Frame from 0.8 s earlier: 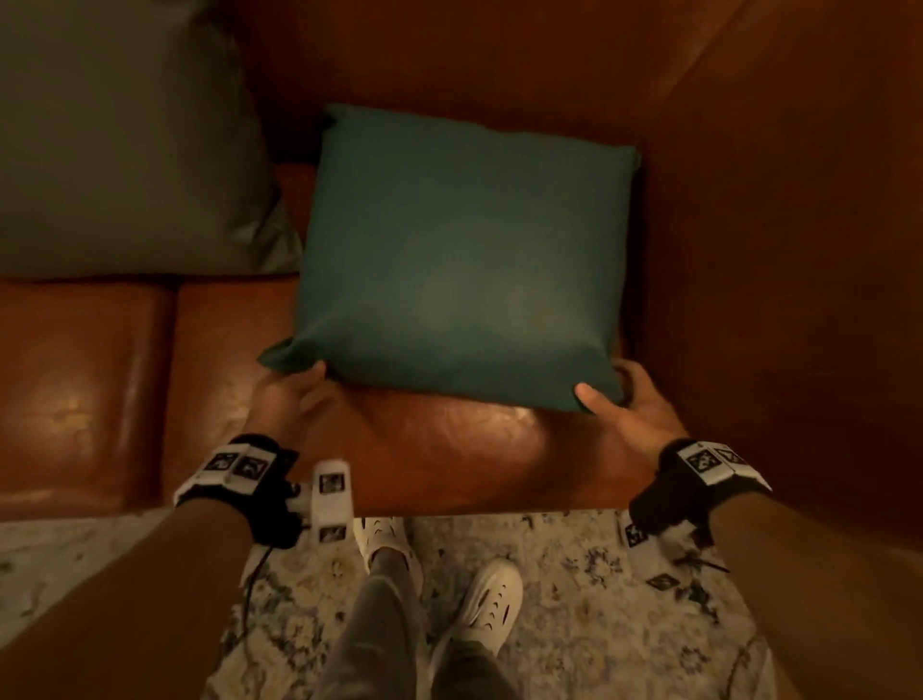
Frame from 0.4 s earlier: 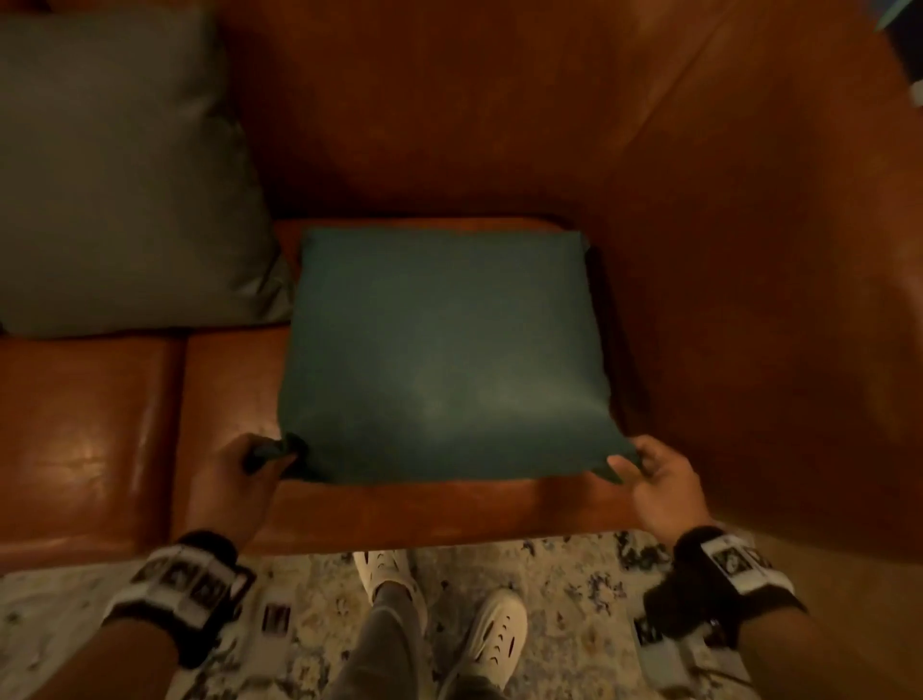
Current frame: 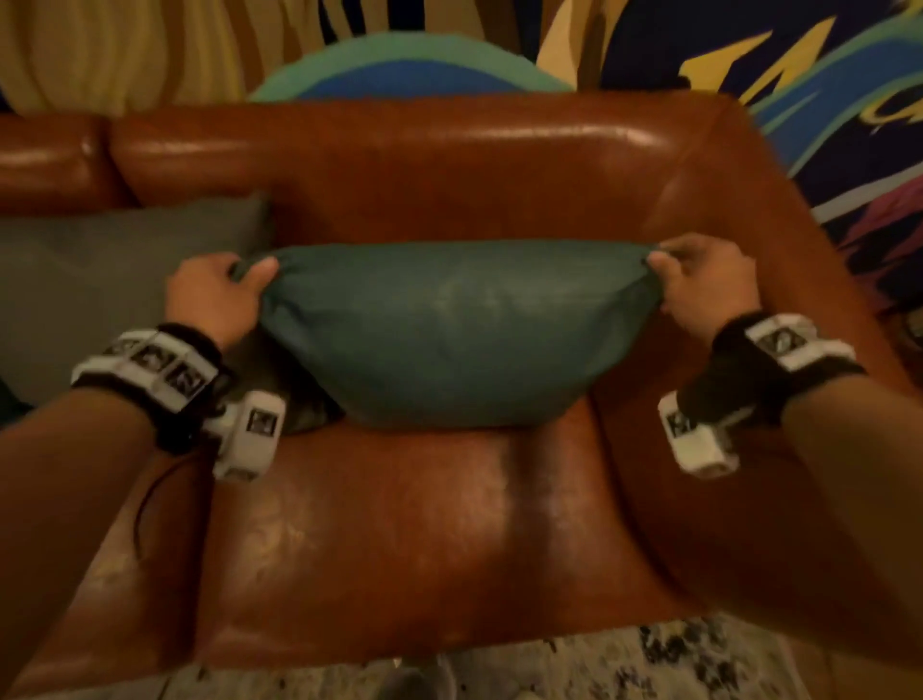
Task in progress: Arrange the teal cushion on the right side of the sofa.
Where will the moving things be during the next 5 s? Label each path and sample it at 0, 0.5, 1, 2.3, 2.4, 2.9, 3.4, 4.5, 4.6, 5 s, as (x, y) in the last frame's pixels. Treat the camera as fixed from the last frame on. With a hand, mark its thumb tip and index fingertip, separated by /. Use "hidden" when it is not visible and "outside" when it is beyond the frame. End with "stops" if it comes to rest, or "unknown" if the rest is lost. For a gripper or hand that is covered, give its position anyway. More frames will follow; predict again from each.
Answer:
teal leather cushion: (459, 326) (445, 282) (468, 285) (472, 264) (472, 264) (472, 264) (475, 281) (472, 290) (472, 290) (465, 287)
left hand: (271, 254)/(249, 287) (296, 249)/(304, 230) (308, 229)/(314, 253) (383, 250)/(392, 260) (350, 233)/(359, 236) (265, 151)/(287, 166) (345, 191)/(312, 201) (369, 386)/(355, 382) (403, 424)/(391, 425) (380, 414)/(368, 415)
right hand: (647, 254)/(644, 256) (580, 217)/(585, 220) (591, 212)/(602, 222) (557, 224)/(556, 236) (598, 201)/(589, 213) (653, 139)/(636, 152) (601, 200)/(619, 202) (603, 366)/(600, 354) (569, 407)/(563, 405) (570, 404)/(584, 400)

